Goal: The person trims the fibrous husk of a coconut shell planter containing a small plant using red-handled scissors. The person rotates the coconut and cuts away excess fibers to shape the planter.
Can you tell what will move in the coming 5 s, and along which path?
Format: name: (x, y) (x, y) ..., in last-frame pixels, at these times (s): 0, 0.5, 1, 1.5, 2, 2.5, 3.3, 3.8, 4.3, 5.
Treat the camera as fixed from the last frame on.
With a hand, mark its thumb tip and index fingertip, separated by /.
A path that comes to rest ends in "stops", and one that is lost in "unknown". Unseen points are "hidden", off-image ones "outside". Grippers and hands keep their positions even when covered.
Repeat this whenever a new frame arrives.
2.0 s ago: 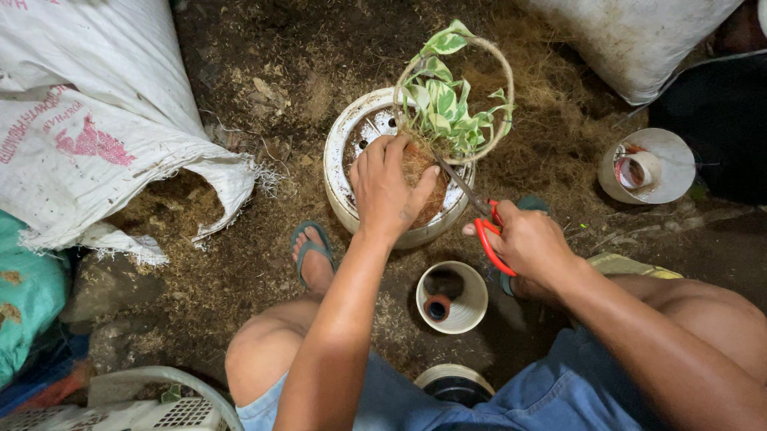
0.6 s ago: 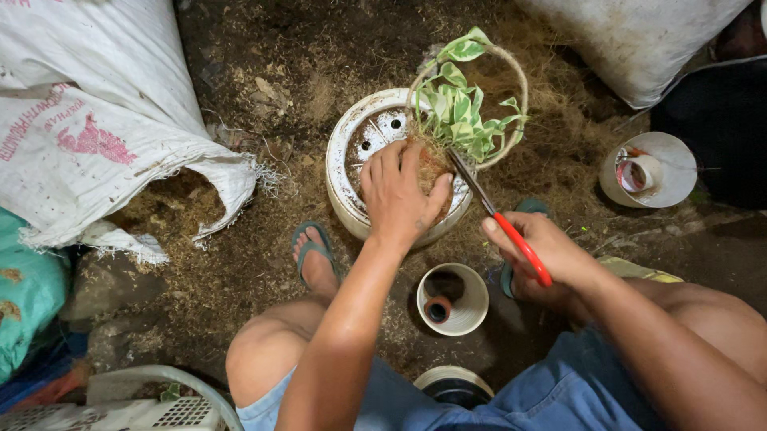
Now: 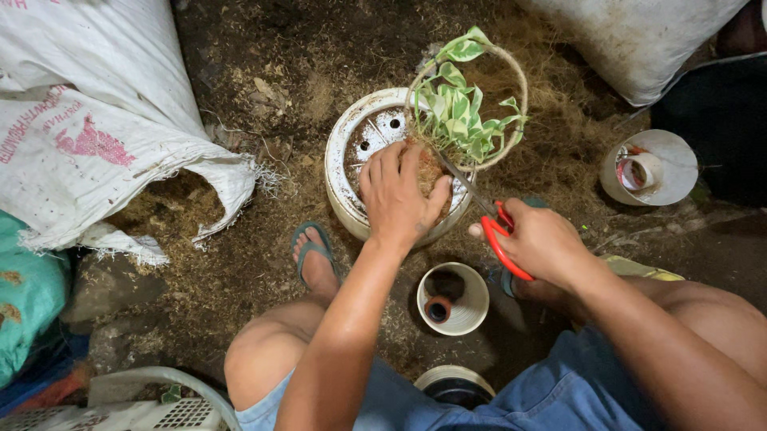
red-handled scissors: (487, 211) (487, 207) (487, 203) (488, 201) (489, 203) (501, 205) (488, 212) (484, 208) (483, 204) (483, 195)
left hand: (445, 181)/(418, 146) (445, 181)/(416, 146) (446, 183)/(416, 147) (449, 186)/(413, 146) (449, 187)/(411, 144) (448, 188)/(410, 148) (450, 195)/(413, 157) stops
right hand: (475, 232)/(511, 224) (476, 231)/(515, 226) (480, 227)/(513, 208) (480, 225)/(514, 210) (480, 224)/(508, 220) (495, 223)/(514, 231) (477, 236)/(515, 217) (470, 232)/(510, 212) (477, 224)/(509, 217) (474, 222)/(512, 199)

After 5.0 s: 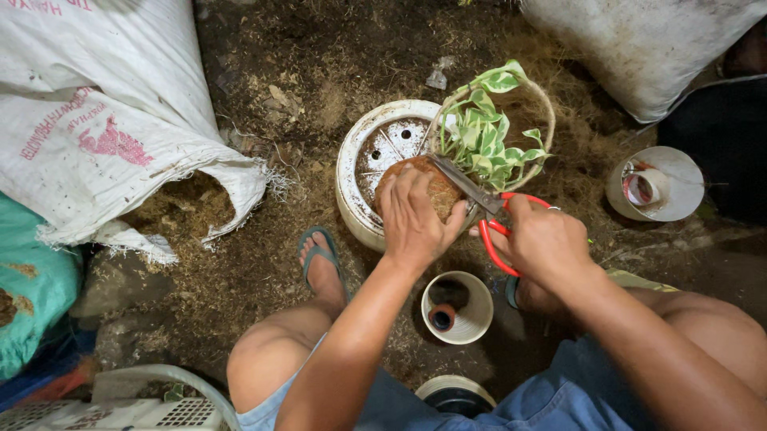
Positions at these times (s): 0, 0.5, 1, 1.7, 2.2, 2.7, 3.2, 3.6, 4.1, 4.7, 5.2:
coconut fiber planter with plant: (434, 189) (436, 187) (437, 190) (439, 191) (440, 190) (423, 207) (410, 204) (374, 169) (415, 165) (443, 175) (449, 170)
red-handled scissors: (491, 206) (501, 214) (506, 221) (504, 223) (510, 220) (513, 217) (483, 201) (498, 163) (463, 235) hidden hidden
left hand: (460, 205)/(426, 172) (461, 202)/(425, 164) (464, 214)/(438, 173) (469, 216)/(445, 176) (470, 214)/(444, 174) (414, 168)/(404, 170) (418, 188)/(391, 172) (305, 159)/(353, 124) (329, 177)/(358, 143) (381, 198)/(406, 147) (413, 205)/(408, 147)
right hand: (482, 233)/(519, 211) (488, 229)/(502, 234) (498, 232)/(521, 258) (498, 236)/(517, 262) (503, 231)/(511, 257) (480, 219)/(494, 222) (448, 209)/(463, 202) (486, 155)/(508, 149) (492, 145)/(460, 128) (512, 179)/(504, 81) (545, 131)/(468, 128)

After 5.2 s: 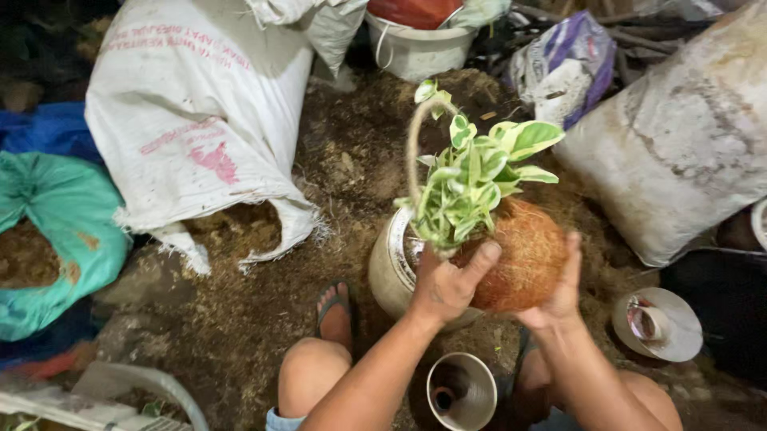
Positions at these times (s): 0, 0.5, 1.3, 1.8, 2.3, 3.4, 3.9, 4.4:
coconut fiber planter with plant: (506, 247) (510, 239) (518, 240) (513, 255) (507, 250) (493, 251) (485, 255) (485, 262)
left hand: (492, 253)/(484, 221) (496, 239)/(486, 226) (469, 224)/(466, 188) (459, 235)/(473, 215) (450, 237)/(449, 211) (441, 239)/(445, 218) (429, 222)/(465, 220) (433, 216)/(463, 226)
right hand: (578, 239)/(517, 226) (578, 256)/(528, 225) (593, 257)/(531, 227) (583, 261)/(536, 227) (560, 246)/(529, 227) (524, 265)/(524, 237) (523, 265)/(528, 221) (546, 247)/(520, 222)

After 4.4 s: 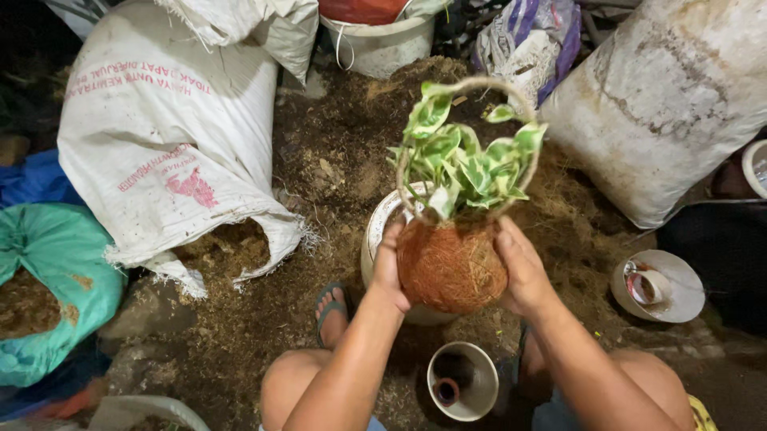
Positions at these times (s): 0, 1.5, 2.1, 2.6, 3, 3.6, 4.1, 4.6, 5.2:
coconut fiber planter with plant: (453, 254) (432, 268) (432, 271) (432, 269) (433, 272) (432, 270) (448, 269) stops
red-handled scissors: hidden (462, 295) (462, 295) (462, 295) (472, 273) (533, 283) (529, 303) (518, 300) (522, 298)
left hand: (396, 216)/(429, 220) (451, 265)/(411, 248) (450, 264)/(410, 247) (445, 258)/(403, 242) (440, 260)/(411, 237) (437, 259)/(407, 237) (459, 267)/(421, 239) stops
right hand: (504, 232)/(482, 208) (451, 249)/(458, 247) (457, 250)/(460, 250) (522, 221)/(522, 226) (477, 284)/(488, 271) (534, 307)/(550, 293) (523, 334)/(557, 324) (512, 324)/(543, 316) (517, 325)/(551, 324)

